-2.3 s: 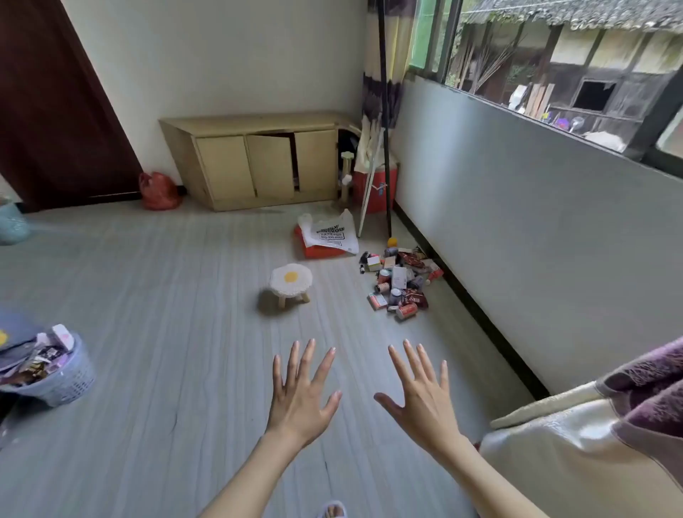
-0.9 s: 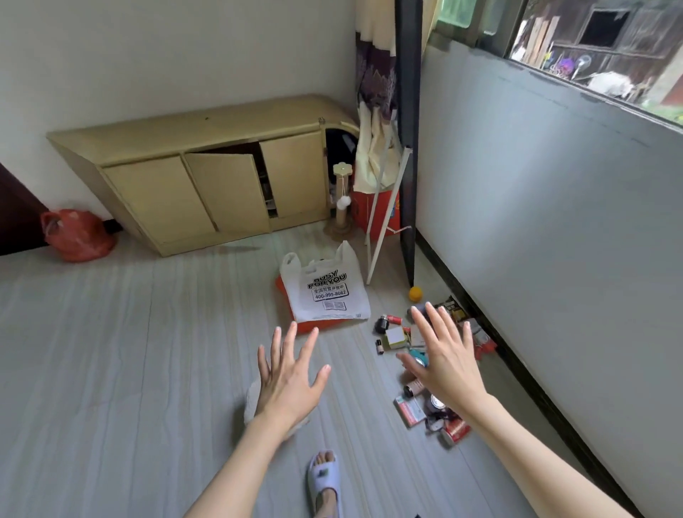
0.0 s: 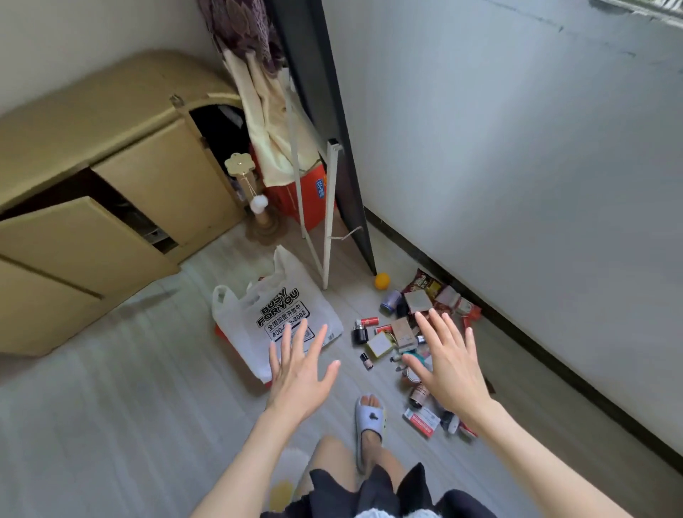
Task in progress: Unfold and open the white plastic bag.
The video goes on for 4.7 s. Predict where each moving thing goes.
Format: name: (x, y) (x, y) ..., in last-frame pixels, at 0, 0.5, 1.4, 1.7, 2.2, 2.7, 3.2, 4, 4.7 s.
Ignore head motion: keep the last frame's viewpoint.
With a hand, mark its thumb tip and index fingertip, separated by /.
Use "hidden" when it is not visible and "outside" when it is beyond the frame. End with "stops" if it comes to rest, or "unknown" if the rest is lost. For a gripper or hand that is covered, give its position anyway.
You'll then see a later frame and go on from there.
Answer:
white printed plastic bag: (275, 316) (275, 316) (275, 316) (275, 316) (279, 322) (280, 320) (271, 336) (369, 365) (358, 368)
left hand: (334, 361)/(320, 321) (334, 308)/(332, 288) (307, 352)/(309, 334) (291, 341)/(293, 327) (282, 299)/(279, 285) (279, 287)/(278, 287) (293, 302)/(295, 298) (383, 325)/(386, 324) (369, 323)/(371, 327)
right hand: (403, 349)/(419, 305) (387, 311)/(404, 284) (345, 362)/(354, 350) (337, 355)/(343, 335) (316, 310)/(322, 296) (313, 304)/(318, 298) (293, 310)/(293, 308) (398, 337)/(393, 339) (377, 333)/(381, 327)

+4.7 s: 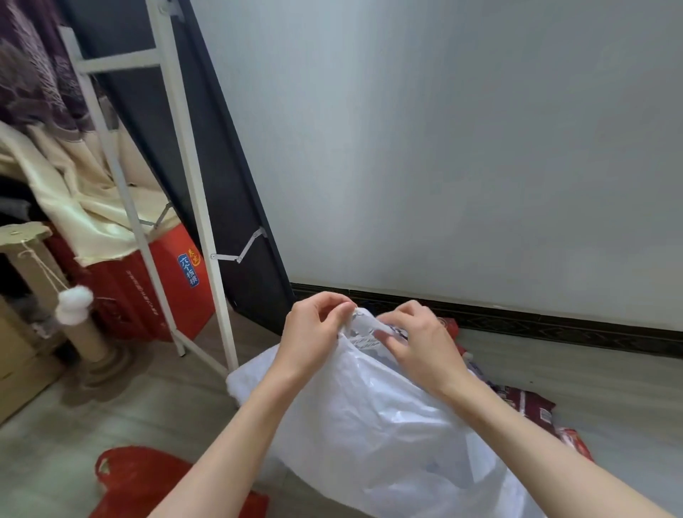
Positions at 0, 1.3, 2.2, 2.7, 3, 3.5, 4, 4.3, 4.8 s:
white printed plastic bag: (379, 427) (377, 421) (361, 425) (359, 421) (378, 413) (363, 418) (362, 399) (369, 397) (376, 405)
left hand: (349, 302)/(357, 307) (343, 325)/(352, 320) (354, 308)/(349, 315) (304, 303)/(311, 310) (358, 319)/(344, 276) (358, 324)/(358, 319) (320, 288)/(323, 302) (291, 285)/(299, 296) (373, 328)/(379, 321)
right hand: (373, 329)/(372, 318) (411, 310)/(398, 313) (379, 309)/(376, 308) (402, 321)/(404, 333) (408, 289)/(401, 309) (411, 328)/(419, 310) (409, 298)/(392, 298) (395, 293)/(386, 308) (388, 322)/(386, 305)

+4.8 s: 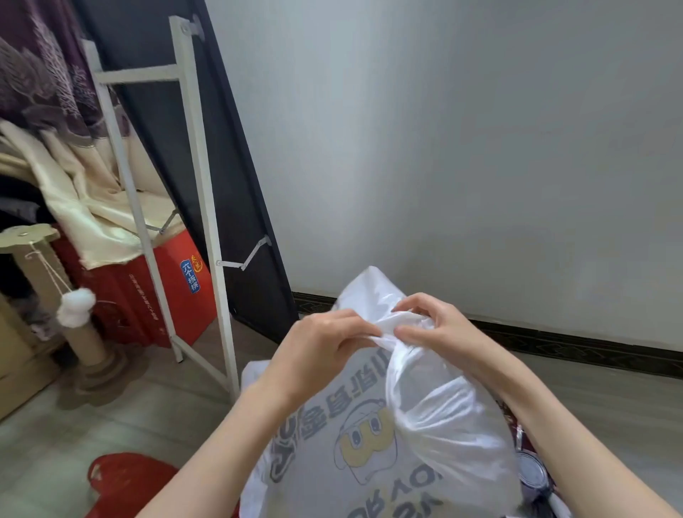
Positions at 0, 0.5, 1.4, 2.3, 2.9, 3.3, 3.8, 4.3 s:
white printed plastic bag: (379, 411) (356, 410) (373, 409) (348, 416) (351, 406) (330, 409) (359, 406) (375, 429)
left hand: (376, 337)/(382, 330) (315, 305)/(310, 335) (318, 291)/(316, 280) (322, 322)/(326, 322) (355, 328)/(347, 287) (320, 299)/(321, 297) (264, 304)/(272, 300) (351, 348)/(370, 327)
right hand: (390, 332)/(388, 315) (359, 335)/(353, 318) (380, 298)/(377, 316) (365, 347)/(384, 317) (409, 293)/(400, 304) (381, 347)/(375, 318) (420, 313)/(402, 321) (422, 316)/(419, 313)

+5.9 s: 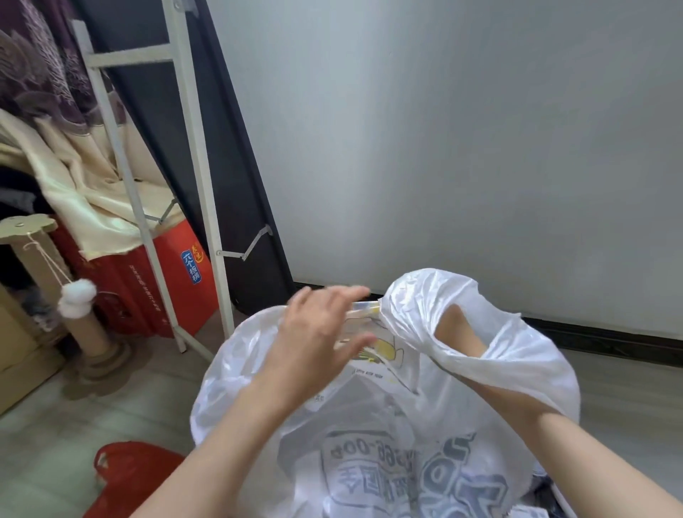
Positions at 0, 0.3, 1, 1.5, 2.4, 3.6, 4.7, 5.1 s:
white printed plastic bag: hidden (378, 398) (355, 410) (378, 419) (348, 409) (405, 425) (375, 429) (378, 430)
left hand: (370, 327)/(363, 292) (346, 324)/(360, 322) (303, 315)/(331, 302) (407, 343)/(409, 293) (334, 301)/(334, 316) (399, 370)/(395, 326) (337, 331)/(352, 307) (286, 342)/(318, 320)

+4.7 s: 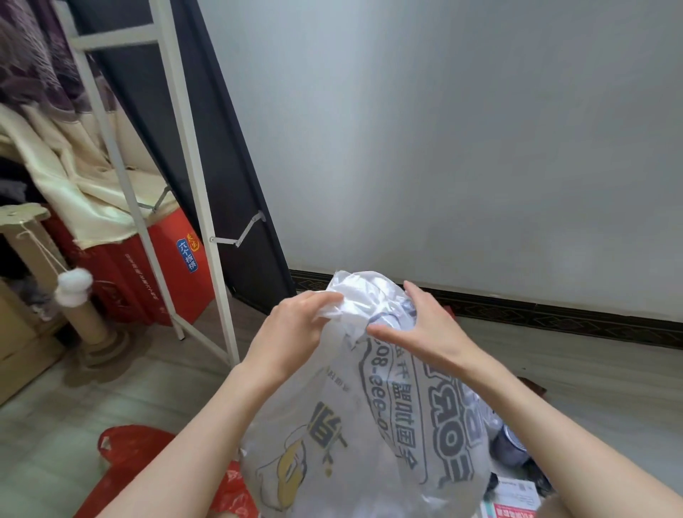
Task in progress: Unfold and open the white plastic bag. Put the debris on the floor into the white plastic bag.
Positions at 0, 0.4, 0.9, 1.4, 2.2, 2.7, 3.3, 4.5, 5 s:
white printed plastic bag: (365, 406) (368, 407) (357, 424) (302, 451) (271, 464) (261, 454) (268, 465) (246, 452) (246, 452)
white box with yellow edges: hidden hidden hidden hidden (362, 403) (362, 403) (362, 403) (362, 403) (379, 422)
red can with silver lid: hidden hidden hidden hidden (422, 414) (422, 414) (422, 414) (422, 414) (438, 432)
left hand: (328, 313)/(343, 290) (278, 325)/(309, 303) (281, 324)/(291, 316) (220, 402)/(222, 404) (254, 490)/(253, 460) (222, 512)/(220, 479) (273, 496)/(273, 457) (338, 421)/(349, 377) (371, 426)/(395, 393)
right hand: (365, 329)/(400, 282) (433, 310)/(421, 307) (434, 334)/(430, 340) (340, 374)/(349, 367) (283, 426)/(270, 419) (310, 429)/(294, 408) (285, 443)/(277, 429) (408, 403)/(398, 372) (451, 464)/(440, 415)

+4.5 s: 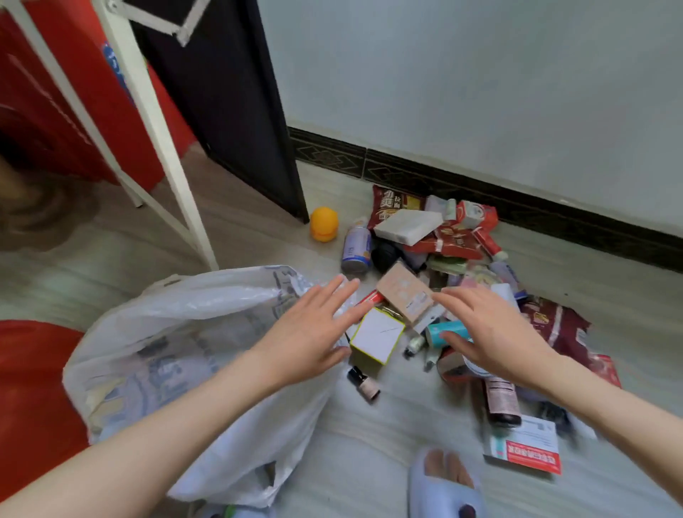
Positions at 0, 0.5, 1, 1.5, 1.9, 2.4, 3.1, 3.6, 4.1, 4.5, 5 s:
white box with yellow edges: (377, 334) (390, 344) (402, 310) (210, 343) (200, 355) stops
red can with silver lid: (461, 365) (463, 363) (475, 354) (270, 296) (239, 337) (246, 338) stops
flat peach-colored package: (406, 292) (406, 292) (406, 292) (406, 292) (406, 292) (406, 292) (411, 294) (401, 282) (377, 271) (200, 336) (194, 363)
white rectangular carton: (505, 298) (505, 298) (505, 298) (505, 298) (505, 298) (505, 298) (504, 312) (496, 309) (448, 282) (258, 299) (263, 329)
left hand: (345, 357)/(367, 301) (379, 347)/(416, 314) (402, 339)/(407, 274) (213, 371)/(199, 304) (204, 395)/(192, 342) (208, 362)/(210, 345) (385, 310)/(412, 278) (405, 301)/(432, 277) (375, 293)/(377, 236) (212, 368)/(169, 312) (200, 374)/(179, 347)
right hand: (445, 343)/(438, 301) (472, 402)/(468, 346) (464, 367)/(475, 330) (258, 315)/(267, 252) (247, 361)/(240, 331) (255, 345)/(240, 308) (484, 336)/(511, 284) (484, 332)/(508, 279) (438, 313)/(463, 245) (241, 360)/(252, 244) (265, 343)/(239, 298)

